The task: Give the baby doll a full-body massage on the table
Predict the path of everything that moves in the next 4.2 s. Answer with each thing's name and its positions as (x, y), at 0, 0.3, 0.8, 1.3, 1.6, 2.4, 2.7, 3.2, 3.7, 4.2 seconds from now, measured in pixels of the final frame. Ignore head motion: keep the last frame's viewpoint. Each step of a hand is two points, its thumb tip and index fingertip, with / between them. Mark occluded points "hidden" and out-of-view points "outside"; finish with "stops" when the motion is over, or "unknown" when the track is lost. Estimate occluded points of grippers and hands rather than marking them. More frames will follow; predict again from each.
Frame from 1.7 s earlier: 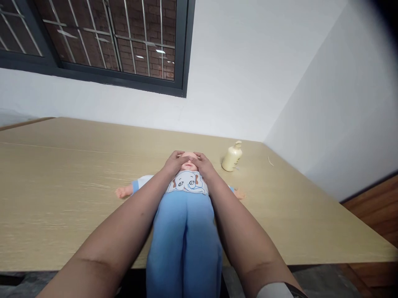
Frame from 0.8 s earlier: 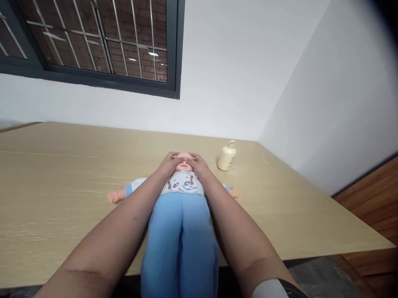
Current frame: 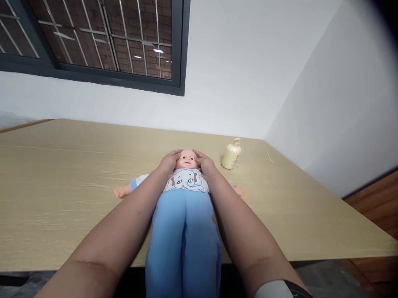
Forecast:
left hand: (183, 154)/(184, 152) (188, 157)/(185, 152) (186, 155)/(184, 152) (188, 157)/(186, 150) (189, 155)/(188, 152) (187, 156)/(186, 151) (189, 154)/(188, 152) (185, 157)/(184, 149) (188, 165)/(185, 148) (184, 163)/(184, 150)
right hand: (193, 159)/(193, 150) (189, 157)/(192, 151) (192, 155)/(192, 151) (189, 157)/(191, 151) (189, 155)/(192, 152) (189, 156)/(191, 150) (189, 154)/(191, 152) (192, 159)/(192, 150) (187, 165)/(196, 148) (192, 165)/(193, 149)

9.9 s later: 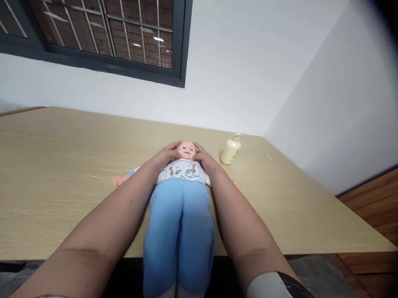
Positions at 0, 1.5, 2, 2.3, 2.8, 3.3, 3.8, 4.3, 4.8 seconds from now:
left hand: (183, 156)/(184, 143) (181, 148)/(180, 144) (200, 136)/(197, 129) (226, 128)/(225, 133) (223, 124)/(226, 129) (179, 138)/(186, 139) (169, 141)/(180, 143) (168, 141)/(181, 143) (165, 141)/(180, 143)

